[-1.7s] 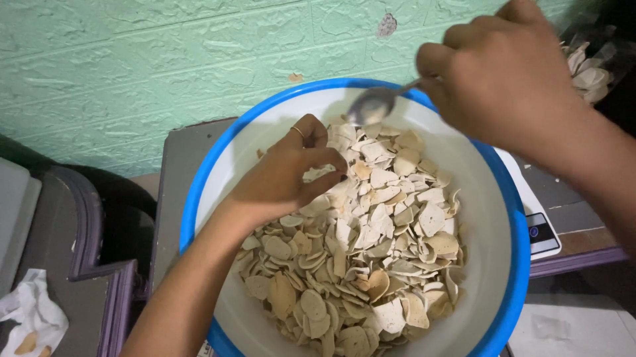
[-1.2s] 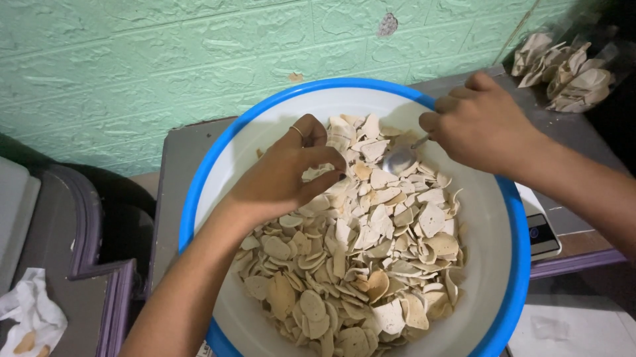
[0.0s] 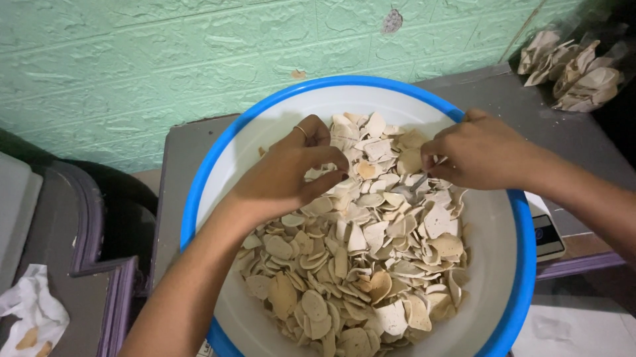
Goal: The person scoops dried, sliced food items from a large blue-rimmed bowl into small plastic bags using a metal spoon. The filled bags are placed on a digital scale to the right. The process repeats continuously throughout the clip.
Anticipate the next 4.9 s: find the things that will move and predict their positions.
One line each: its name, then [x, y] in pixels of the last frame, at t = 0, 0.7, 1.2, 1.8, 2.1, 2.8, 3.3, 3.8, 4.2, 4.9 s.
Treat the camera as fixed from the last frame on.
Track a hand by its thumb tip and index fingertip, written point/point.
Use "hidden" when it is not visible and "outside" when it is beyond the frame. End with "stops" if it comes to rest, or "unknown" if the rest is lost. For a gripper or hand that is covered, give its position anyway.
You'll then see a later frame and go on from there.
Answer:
metal spoon: [422, 178] [427, 172] [389, 110] [392, 37] [352, 94] [354, 97] [452, 43] [457, 52] [451, 59] [432, 77]
small clear plastic bag: [338, 169] [337, 171] [340, 169] [340, 169] [350, 169] [343, 147] [311, 126] [331, 133] [315, 120] [326, 137]
left hand: [342, 177]/[346, 172] [342, 179]/[346, 173] [344, 179]/[347, 176] [348, 173]/[351, 169] [353, 172]/[357, 166] [350, 180]/[329, 102] [331, 150]/[322, 116] [333, 162]/[334, 136] [325, 140]/[332, 120] [326, 139]/[335, 136]
right hand: [429, 173]/[433, 175] [444, 164]/[439, 162] [411, 99]/[420, 89] [419, 79]/[418, 79] [373, 168]/[345, 132] [376, 124]/[367, 119] [432, 87]/[428, 70] [441, 88]/[439, 79] [441, 91]/[438, 84] [432, 103]/[431, 97]

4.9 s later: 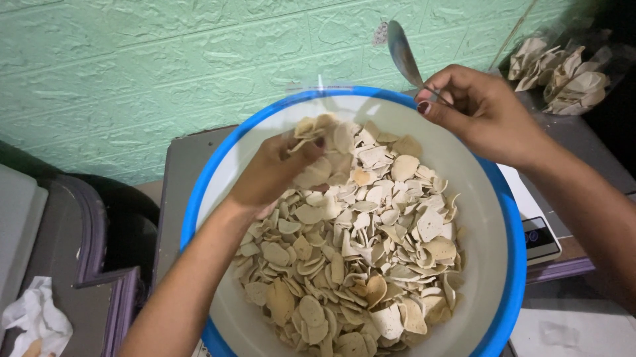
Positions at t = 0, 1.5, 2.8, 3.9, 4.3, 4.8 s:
metal spoon: [420, 84] [393, 71] [494, 125] [546, 109] [491, 132] [522, 134]
small clear plastic bag: [320, 144] [336, 147] [482, 181] [484, 185] [483, 186] [486, 157]
left hand: [320, 146]/[330, 143] [350, 175]/[340, 117] [286, 181]/[292, 153] [288, 186]/[297, 159] [290, 185]/[298, 166] [292, 186]/[301, 163]
right hand: [422, 109]/[421, 103] [359, 125]/[355, 136] [490, 161]/[485, 171] [532, 137]/[527, 149] [482, 159]/[483, 161] [523, 149]/[513, 147]

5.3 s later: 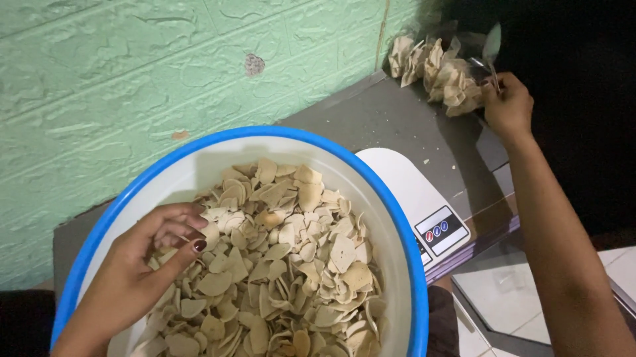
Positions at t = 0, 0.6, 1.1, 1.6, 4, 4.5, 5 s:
metal spoon: [492, 65] [483, 58] [483, 61] [484, 60] [328, 275] [330, 274] [330, 271]
small clear plastic bag: [463, 92] [459, 87] [462, 85] [460, 86] [432, 89] stops
left hand: [198, 245]/[202, 218] [196, 248]/[203, 222] [199, 252]/[207, 234] [203, 257]/[207, 239] unknown
right hand: [488, 86]/[486, 86] [485, 88]/[495, 78] [452, 97]/[473, 89] [438, 105]/[475, 91] [355, 254]/[358, 262] [354, 255]/[356, 262] [356, 252]/[353, 256]

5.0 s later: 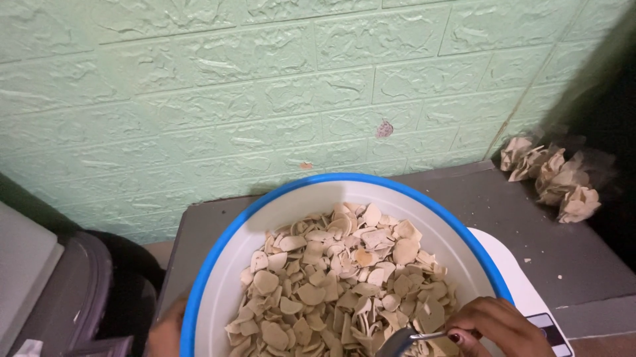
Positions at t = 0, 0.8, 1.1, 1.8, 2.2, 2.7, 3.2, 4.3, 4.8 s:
metal spoon: [417, 337] [406, 312] [398, 177] [390, 168] [371, 187] [370, 230] [367, 258] [392, 305] [408, 279]
small clear plastic bag: hidden [209, 223] [367, 198] [367, 208] [367, 215] [364, 220] [364, 232] [367, 242] [366, 229]
left hand: [190, 319]/[196, 300] [222, 218]/[209, 207] [338, 193]/[331, 167] [366, 242]/[363, 199] [360, 236]/[356, 199] [364, 243]/[368, 207] [369, 249]/[374, 203] [340, 206]/[347, 214] [344, 240]/[340, 204]
right hand: [452, 328]/[443, 332] [441, 306]/[433, 310] [421, 214]/[409, 206] [394, 203]/[396, 203] [402, 212]/[394, 212] [391, 233]/[376, 226] [393, 251]/[371, 216] [408, 267]/[387, 265] [443, 229]/[408, 232]

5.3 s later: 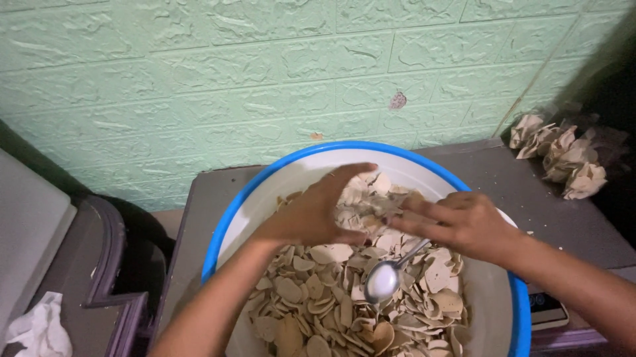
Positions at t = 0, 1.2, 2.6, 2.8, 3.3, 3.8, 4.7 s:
metal spoon: [400, 263] [415, 220] [405, 254] [394, 276] [414, 254] [402, 185] [407, 214]
small clear plastic bag: [364, 208] [345, 214] [343, 210] [344, 209] [344, 210] [347, 210] [340, 206]
left hand: [364, 242]/[378, 169] [334, 216]/[348, 193] [334, 205]/[340, 205] [336, 204]/[338, 203] [333, 201]/[337, 207] [341, 204]/[346, 207] [331, 198]/[339, 201]
right hand: [414, 225]/[391, 221] [430, 214]/[439, 210] [416, 247]/[428, 245] [402, 265]/[409, 262] [429, 247]/[426, 244] [420, 180]/[428, 174] [423, 207]/[433, 209]

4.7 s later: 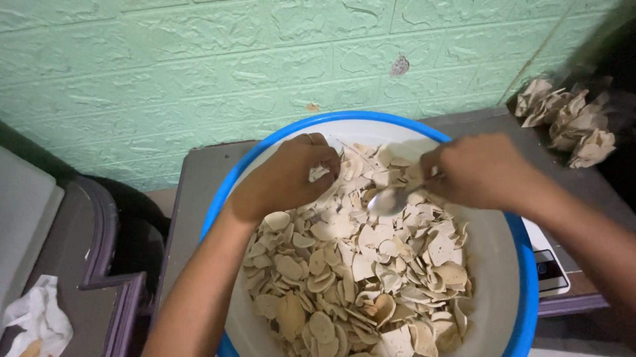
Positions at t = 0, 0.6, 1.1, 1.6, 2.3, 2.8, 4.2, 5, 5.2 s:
metal spoon: [409, 190] [360, 224] [389, 221] [417, 182] [412, 152] [382, 200] [395, 138] [420, 184] [391, 215]
left hand: [329, 175]/[338, 179] [335, 174]/[334, 171] [334, 170]/[332, 170] [330, 175]/[335, 179] [328, 170]/[333, 174] [329, 170]/[329, 170] [338, 171]/[343, 174] stops
right hand: [426, 182]/[436, 185] [378, 219]/[376, 217] [407, 210]/[407, 209] [457, 174]/[443, 176] [434, 149]/[452, 138] [406, 193]/[409, 190] [419, 127]/[423, 130] [451, 174]/[454, 171] [416, 205]/[419, 202]

